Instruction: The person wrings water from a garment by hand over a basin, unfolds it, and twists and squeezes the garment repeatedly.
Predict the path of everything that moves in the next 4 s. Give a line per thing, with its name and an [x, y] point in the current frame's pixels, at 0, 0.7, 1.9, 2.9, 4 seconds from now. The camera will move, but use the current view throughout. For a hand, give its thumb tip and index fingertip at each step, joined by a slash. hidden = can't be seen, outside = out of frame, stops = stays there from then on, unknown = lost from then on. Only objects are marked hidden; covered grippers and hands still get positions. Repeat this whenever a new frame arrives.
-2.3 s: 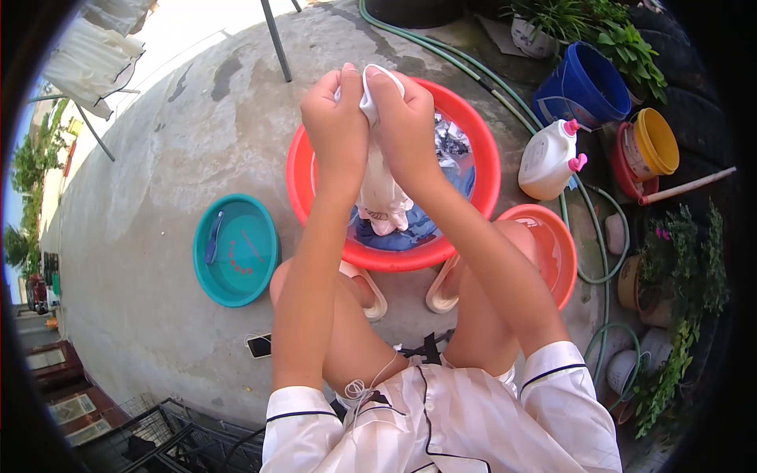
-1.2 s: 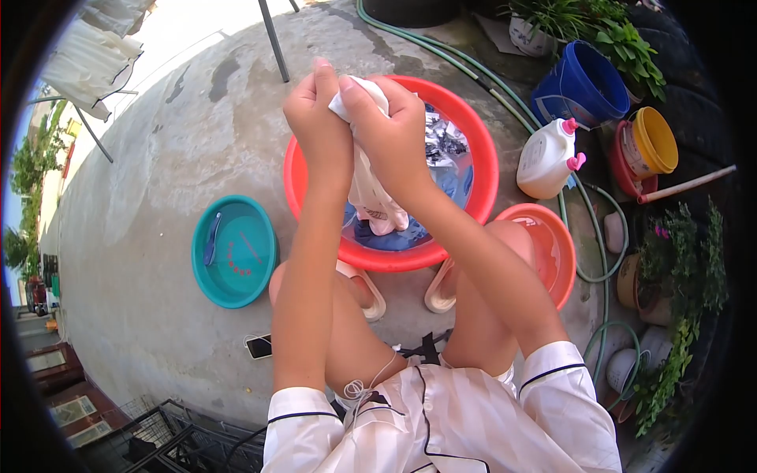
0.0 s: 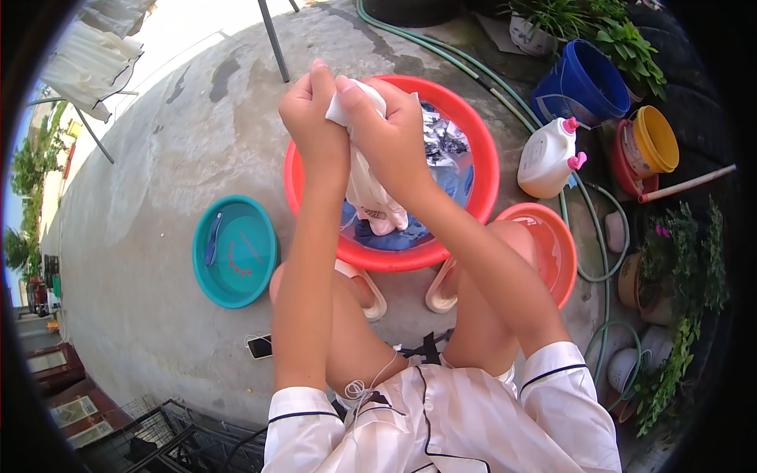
white garment: [365, 168] [395, 164] [401, 174] [405, 154] [427, 150]
left hand: [319, 61]/[338, 99] [384, 75]/[391, 105] [390, 76]/[392, 108] [408, 173]/[401, 160] [375, 135]/[386, 129]
right hand: [343, 86]/[340, 108] [388, 61]/[377, 78] [401, 60]/[389, 85] [455, 32]/[442, 73] [498, 55]/[482, 69]

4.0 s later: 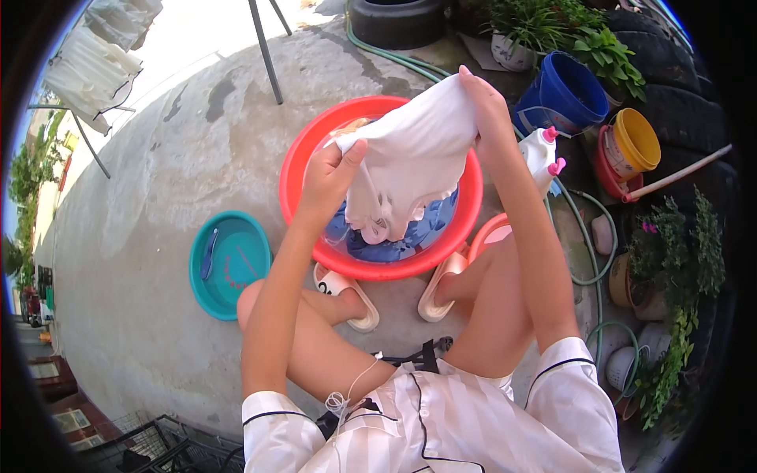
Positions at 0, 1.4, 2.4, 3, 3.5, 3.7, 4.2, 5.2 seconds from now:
white garment: [406, 154] [356, 151] [331, 142] [315, 140] [342, 145] [358, 152] [409, 124] [363, 130]
left hand: [361, 142]/[371, 138] [310, 89]/[349, 90] [242, 92]/[271, 83] [226, 90]/[257, 72] [265, 89]/[293, 93] [305, 91]/[327, 103] [385, 162]/[384, 157] [285, 91]/[315, 93]
right hand: [464, 69]/[452, 82] [353, 77]/[350, 98] [362, 128]/[358, 146] [345, 159]/[333, 161] [372, 128]/[371, 110] [371, 113]/[364, 107] [449, 43]/[421, 43] [423, 60]/[398, 73]

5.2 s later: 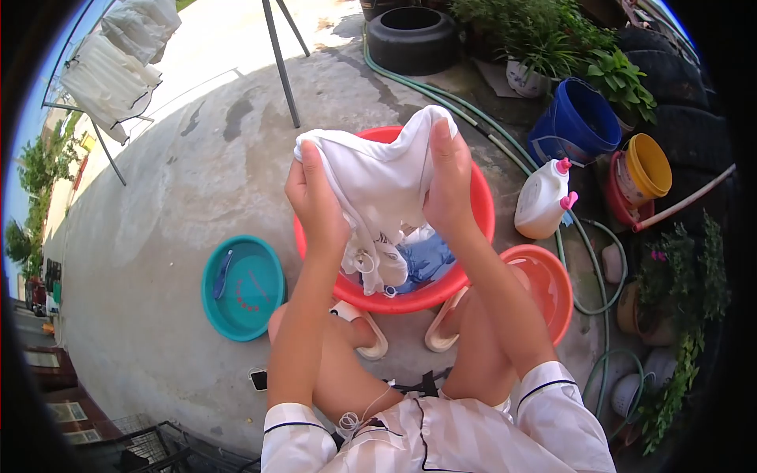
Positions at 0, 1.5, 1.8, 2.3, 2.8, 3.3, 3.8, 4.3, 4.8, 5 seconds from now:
white garment: [378, 189] [341, 197] [366, 201] [347, 207] [381, 205] [365, 204] [345, 205] [364, 202] [376, 199] [343, 203]
left hand: [302, 145]/[331, 144] [293, 130]/[320, 146] [334, 132]/[359, 142] [316, 128]/[339, 158] [364, 139]/[380, 159] [342, 131]/[359, 157] [321, 128]/[337, 157] [339, 130]/[357, 159] [357, 136]/[370, 162] [317, 125]/[336, 153]
right hand: [439, 123]/[413, 132] [337, 157]/[337, 173] [370, 128]/[363, 154] [342, 156]/[341, 168] [385, 125]/[370, 151] [368, 137]/[356, 160] [348, 156]/[339, 172] [368, 137]/[349, 157] [383, 129]/[367, 151] [345, 154]/[337, 173]

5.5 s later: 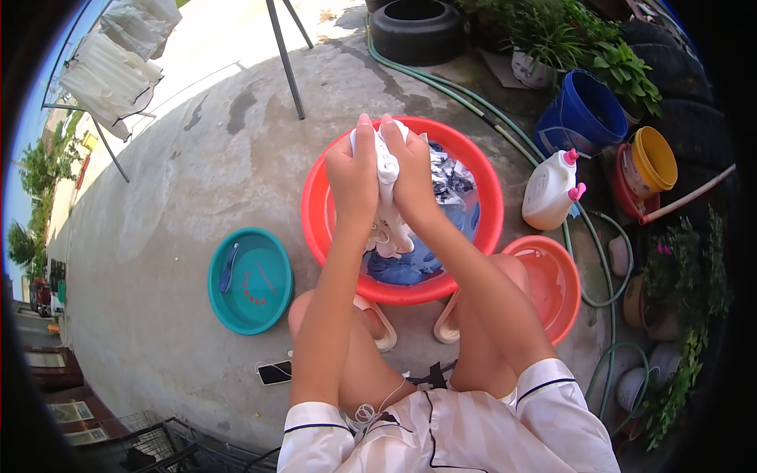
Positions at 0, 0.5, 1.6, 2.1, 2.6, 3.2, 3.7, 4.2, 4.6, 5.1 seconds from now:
white garment: [386, 189] [400, 185] [402, 183] [384, 188] [369, 189] [374, 187] [362, 189] [381, 183] [402, 174] [390, 182]
left hand: [363, 121]/[380, 148] [384, 121]/[397, 155] [379, 122]/[392, 153] [362, 116]/[377, 147] [344, 115]/[362, 143] [347, 113]/[367, 137] [327, 119]/[352, 138] [355, 122]/[371, 153] [382, 119]/[395, 150] [369, 120]/[379, 146]
right hand: [389, 120]/[372, 144] [403, 113]/[391, 134] [403, 112]/[390, 134] [391, 120]/[373, 144] [372, 133]/[359, 157] [376, 119]/[363, 145] [363, 120]/[349, 147] [383, 107]/[371, 135] [403, 104]/[390, 128] [391, 116]/[374, 132]

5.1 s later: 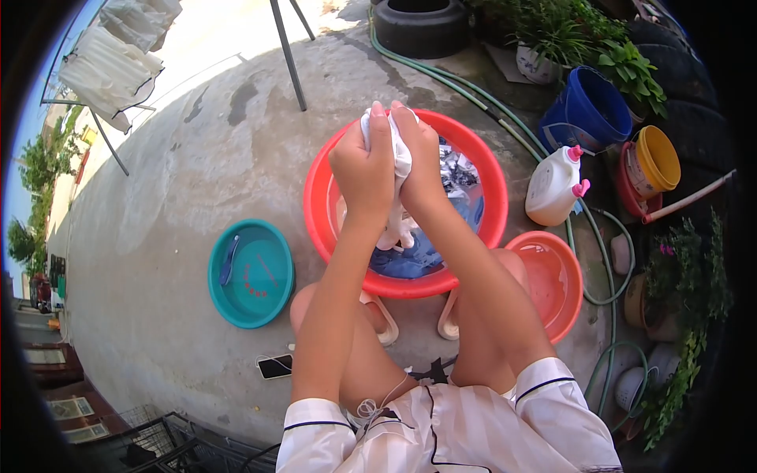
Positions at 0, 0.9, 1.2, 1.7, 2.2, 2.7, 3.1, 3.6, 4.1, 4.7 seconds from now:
white garment: [399, 175] [419, 172] [384, 181] [381, 181] [407, 176] [423, 169] [417, 171] [386, 183] [384, 188] [391, 180]
left hand: [377, 110]/[387, 138] [414, 124]/[404, 145] [360, 103]/[368, 131] [359, 101]/[366, 131] [395, 115]/[392, 138] [419, 123]/[408, 149] [407, 122]/[404, 149] [367, 107]/[371, 137] [362, 114]/[370, 145] [369, 106]/[369, 134]
right hand: [400, 106]/[382, 123] [416, 105]/[406, 127] [388, 114]/[367, 130] [388, 114]/[376, 137] [404, 104]/[391, 126] [416, 103]/[404, 123] [407, 101]/[400, 127] [384, 115]/[371, 135] [379, 123]/[365, 145] [395, 116]/[381, 137]

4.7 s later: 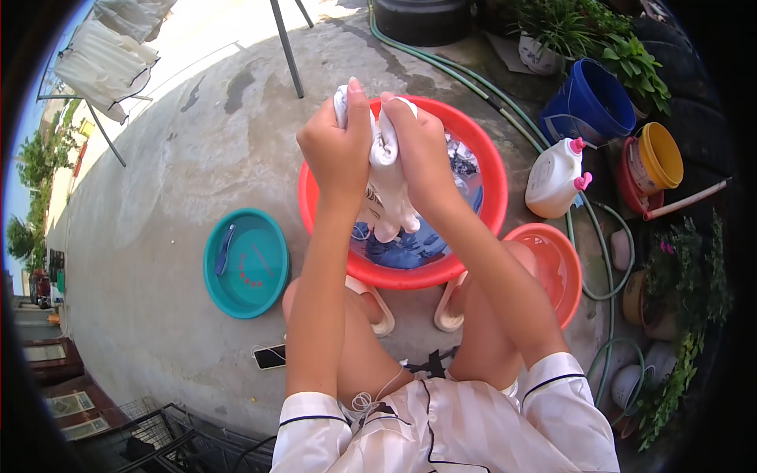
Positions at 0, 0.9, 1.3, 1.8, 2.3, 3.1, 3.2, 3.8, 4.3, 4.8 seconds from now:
white garment: [384, 166] [412, 138] [394, 163] [384, 164] [377, 163] [407, 137] [408, 139] [404, 137] [414, 137] [408, 166]
left hand: [361, 87]/[362, 117] [435, 130]/[416, 146] [382, 96]/[381, 128] [362, 89]/[369, 125] [353, 84]/[361, 117] [428, 123]/[415, 149] [424, 120]/[413, 145] [417, 116]/[410, 142] [433, 128]/[414, 149] [402, 104]/[398, 130]
right hand: [389, 97]/[375, 120] [404, 90]/[399, 113] [394, 95]/[381, 113] [384, 99]/[367, 125] [378, 101]/[362, 124] [411, 87]/[400, 107] [409, 92]/[400, 113] [413, 90]/[402, 112] [405, 88]/[399, 111] [401, 86]/[387, 109]

